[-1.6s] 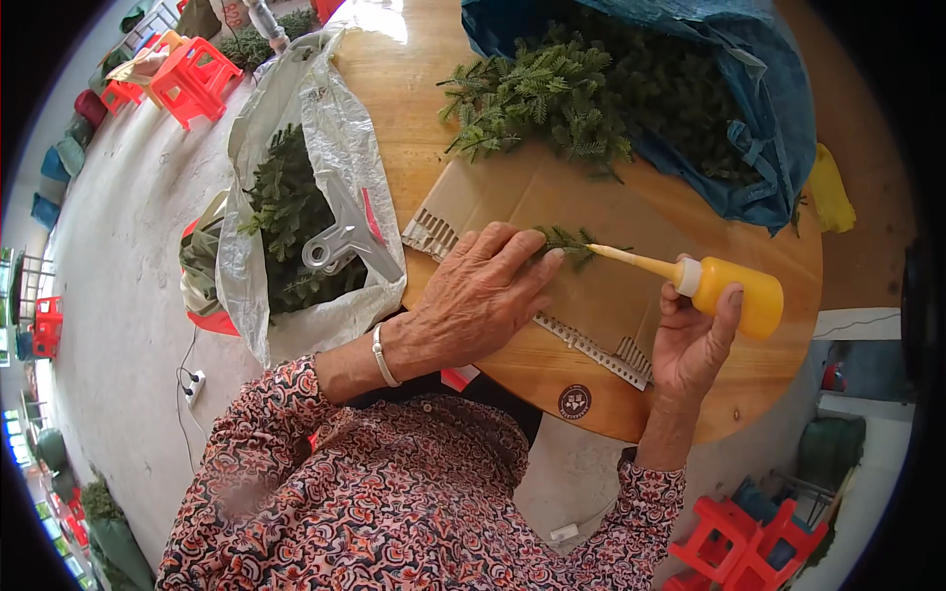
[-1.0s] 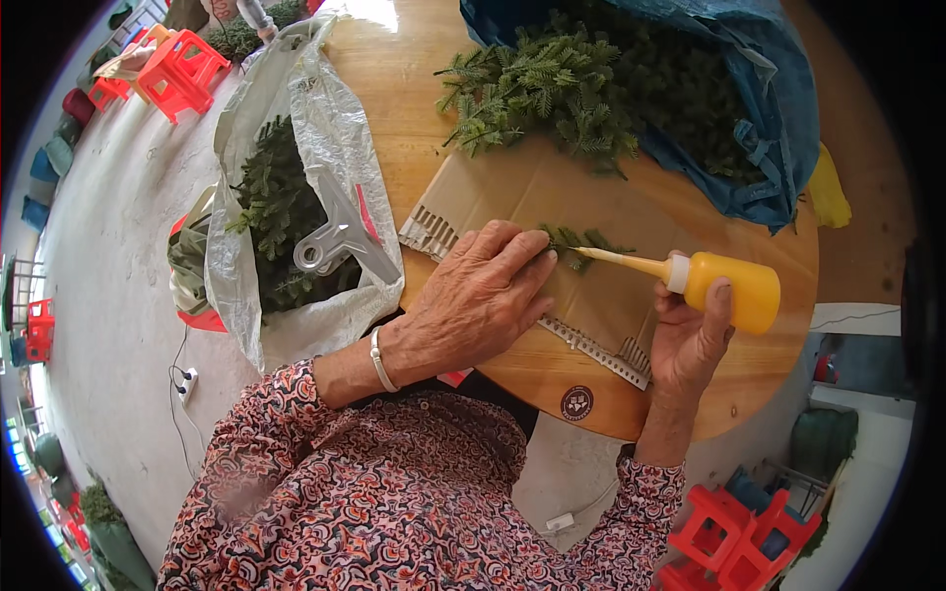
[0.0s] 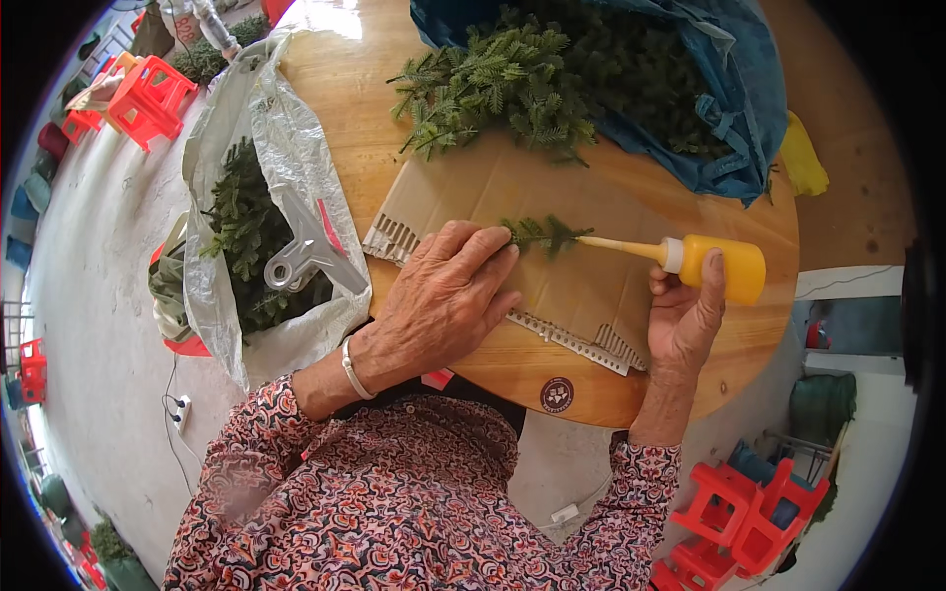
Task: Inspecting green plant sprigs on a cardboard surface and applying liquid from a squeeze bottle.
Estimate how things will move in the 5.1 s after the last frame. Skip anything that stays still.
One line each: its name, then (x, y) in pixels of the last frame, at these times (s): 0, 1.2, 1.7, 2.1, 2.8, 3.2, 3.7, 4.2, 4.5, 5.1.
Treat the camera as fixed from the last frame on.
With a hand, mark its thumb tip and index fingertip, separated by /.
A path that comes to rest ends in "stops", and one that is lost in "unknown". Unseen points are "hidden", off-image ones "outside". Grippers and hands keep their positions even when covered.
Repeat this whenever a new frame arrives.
yellow squeeze bottle: (712, 264) (722, 268) (730, 275) (731, 273) (723, 280) (727, 281) (730, 273) (704, 265) (692, 271) (669, 271)
green fir sprig: (538, 233) (558, 225) (536, 226) (248, 183) hidden hidden hidden hidden hidden hidden
green fir sprig: hidden hidden hidden hidden hidden (445, 105) (497, 225) (511, 225) (510, 227) (506, 233)
left hand: (510, 295)/(515, 254) (553, 304)/(560, 244) (500, 228)/(529, 187) (239, 216)/(238, 171) (416, 157)/(418, 125) (411, 117)/(418, 106) (450, 200)/(470, 184) (485, 281)/(491, 236) (493, 288)/(492, 236) (491, 291)/(484, 239)
right hand: (717, 257)/(697, 246) (728, 258)/(707, 252) (739, 261)/(716, 250) (741, 262)/(720, 251) (728, 269)/(709, 262) (729, 269)/(712, 261) (739, 266)/(713, 251) (716, 263)/(686, 240) (694, 267)/(672, 241) (659, 261)/(661, 247)

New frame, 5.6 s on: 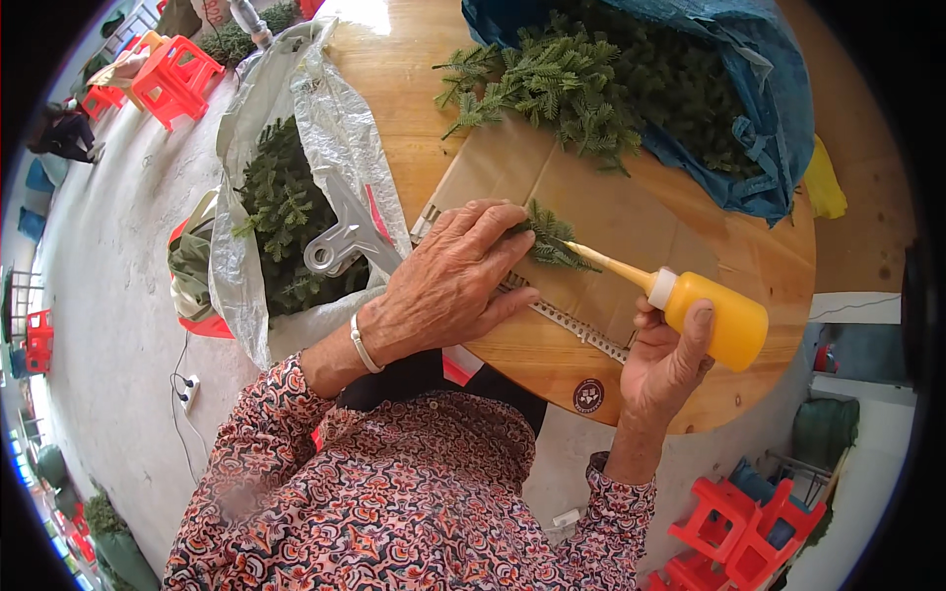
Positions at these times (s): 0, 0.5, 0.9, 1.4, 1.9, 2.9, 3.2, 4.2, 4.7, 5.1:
yellow squeeze bottle: (708, 313) (712, 337) (705, 334) (701, 339) (709, 352) (724, 365) (729, 365) (724, 355) (722, 365) (726, 368)
green fir sprig: hidden hidden hidden hidden hidden hidden hidden hidden (508, 176) (526, 209)
left hand: (529, 292)/(529, 238) (527, 293)/(531, 240) (534, 297)/(540, 239) (533, 314)/(551, 258) (531, 313)/(550, 258) (529, 314)/(546, 260) (533, 292)/(546, 250) (413, 154)/(403, 146) (515, 232)/(476, 246) (515, 215)/(516, 191)
right hand: (699, 307)/(701, 285) (709, 333)/(704, 301) (696, 332)/(695, 301) (700, 336)/(691, 303) (711, 349)/(699, 316) (724, 363)/(716, 338) (734, 365)/(715, 337) (733, 355)/(714, 330) (735, 367)/(714, 338) (737, 373)/(716, 340)

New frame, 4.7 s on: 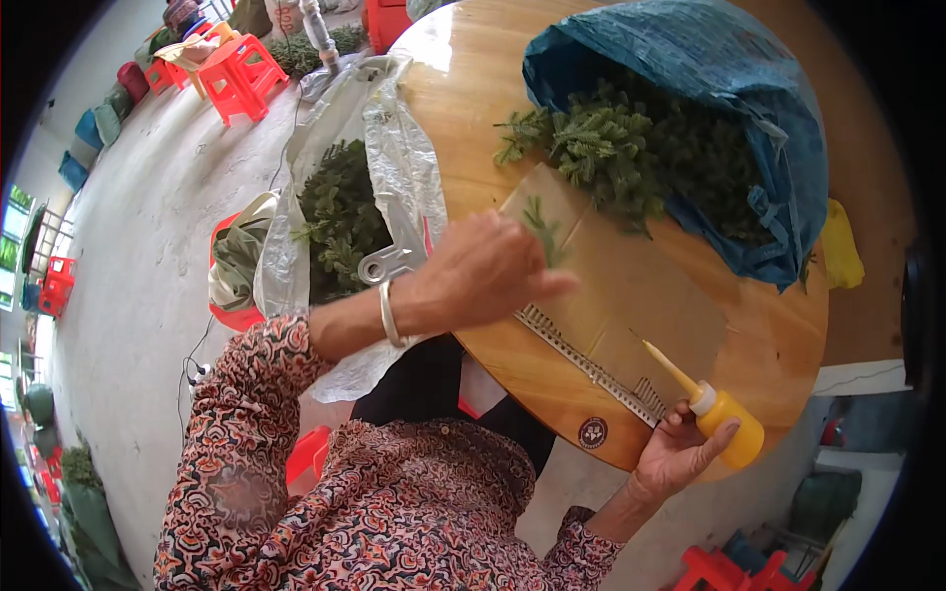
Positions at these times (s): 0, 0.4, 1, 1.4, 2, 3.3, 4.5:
yellow squeeze bottle: (724, 423) (728, 425) (727, 426) (728, 426) (732, 418) (714, 377) (715, 404)
green fir sprig: (542, 232) (554, 263) (578, 280) (581, 294) (586, 294) stops
left hand: (543, 283)/(507, 292) (544, 268)/(548, 246) (552, 290)/(562, 269) (564, 306)/(565, 290) (565, 315)/(561, 305) (560, 316)/(572, 290) (562, 315)/(574, 291)
right hand: (736, 424)/(719, 397) (737, 429)/(721, 398) (739, 430)/(721, 397) (739, 432)/(720, 398) (741, 423)/(729, 386) (700, 361)/(707, 346) (704, 392)/(716, 372)

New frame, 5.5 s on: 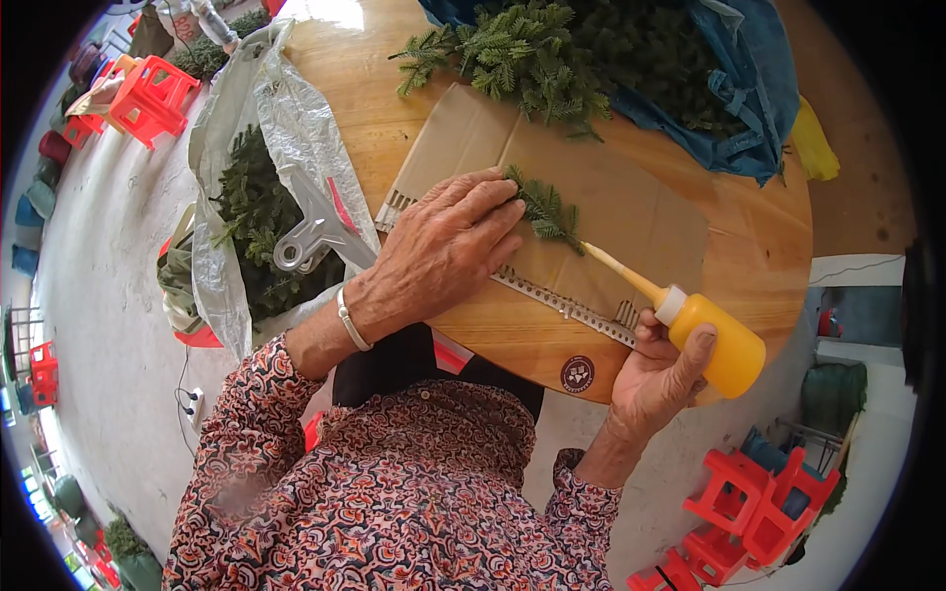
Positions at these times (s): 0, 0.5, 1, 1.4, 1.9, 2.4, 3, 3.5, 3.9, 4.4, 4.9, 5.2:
yellow squeeze bottle: (711, 338) (716, 349) (725, 343) (731, 279) (719, 265) (715, 262) (726, 273) (728, 276) (728, 279) (729, 282) (705, 259) (626, 231)
green fir sprig: (544, 208) (544, 210) (544, 202) (423, 148) hidden hidden hidden hidden hidden hidden hidden hidden
green fir sprig: hidden hidden (425, 53) (425, 53) (425, 53) (399, 63) (433, 97) (423, 89) (454, 121) (503, 177) (505, 168) (523, 179)
left hand: (512, 238)/(517, 211) (508, 238)/(517, 210) (506, 219)/(516, 200) (379, 179)/(390, 175) (348, 85)/(348, 79) (400, 31)/(406, 28) (459, 165)/(471, 140) (448, 145)/(468, 133) (502, 165)/(514, 159) (469, 191)/(490, 172) (481, 168)/(489, 125) (504, 168)/(505, 136)
right hand: (709, 331)/(706, 309) (719, 344)/(709, 319) (728, 342)/(716, 313) (736, 282)/(715, 251) (716, 265)/(693, 243) (714, 252)/(690, 248) (730, 270)/(708, 246) (733, 276)/(713, 252) unknown

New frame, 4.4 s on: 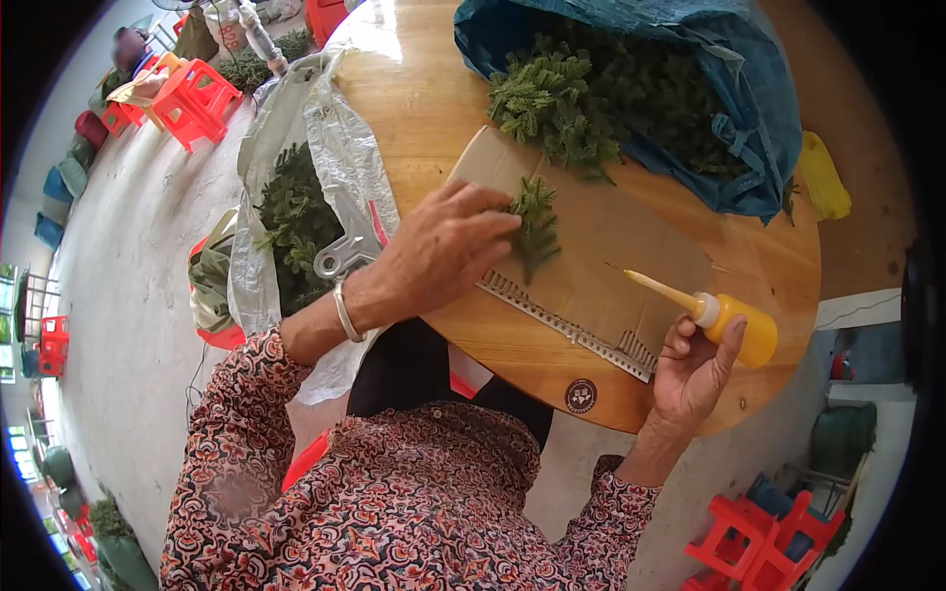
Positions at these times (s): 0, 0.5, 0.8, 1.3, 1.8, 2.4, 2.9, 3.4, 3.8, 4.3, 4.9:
yellow squeeze bottle: (735, 327) (711, 304) (639, 278) (699, 238) (693, 271) (686, 286) (684, 284) (702, 282) (711, 281) stops
green fir sprig: (532, 225) (534, 216) (549, 227) (538, 246) (526, 247) (525, 243) (526, 246) stops
left hand: (501, 235)/(520, 219) (512, 214)/(521, 174) (533, 216)/(536, 186) (503, 247)/(525, 220) (496, 280)/(517, 261) (500, 280)/(520, 260) (502, 286)/(521, 263) stops
right hand: (739, 324)/(717, 303) (738, 312)/(693, 274) (685, 274)/(613, 233) (719, 237)/(669, 209) (706, 267)/(666, 243) (680, 279)/(660, 263) (670, 277)/(663, 261) (690, 275)/(681, 261) (703, 274)/(690, 261) unknown

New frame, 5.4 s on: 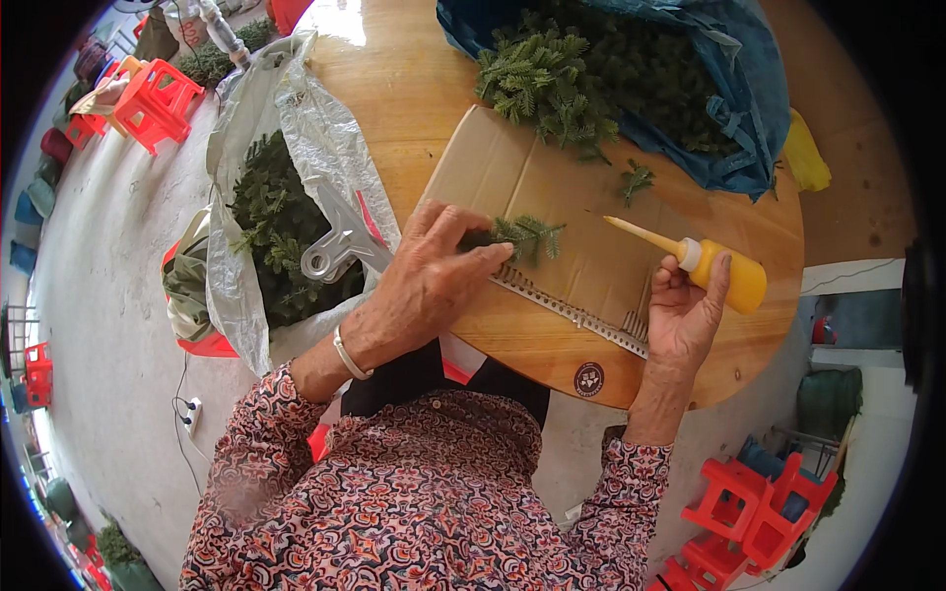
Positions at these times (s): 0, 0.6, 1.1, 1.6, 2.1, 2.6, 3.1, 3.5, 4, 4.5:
yellow squeeze bottle: (721, 273) (724, 242) (732, 270) (728, 271) (730, 283) (735, 283) (740, 279) (747, 284) (734, 271) (722, 260)
green fir sprig: (522, 236) (384, 185) hidden hidden hidden hidden hidden hidden hidden hidden
small green fir sprig: (634, 182) (634, 182) (634, 182) (634, 182) (634, 182) (609, 171) (571, 228) (572, 233) (581, 235) (584, 238)
left hand: (484, 264)/(506, 251) (266, 185)/(275, 162) (350, 191)/(368, 178) (389, 178)/(399, 155) (560, 186)/(552, 181) (597, 196)/(572, 185) (515, 216)/(540, 204) (509, 252)/(544, 218) (552, 302)/(559, 243) (560, 308)/(567, 248)
right hand: (722, 259)/(701, 246) (727, 239)/(701, 218) (738, 268)/(717, 250) (733, 263)/(707, 241) (741, 275)/(710, 247) (748, 281)/(717, 252) (754, 277)/(725, 247) (752, 280)/(726, 242) (724, 263)/(707, 232) (706, 252)/(693, 227)

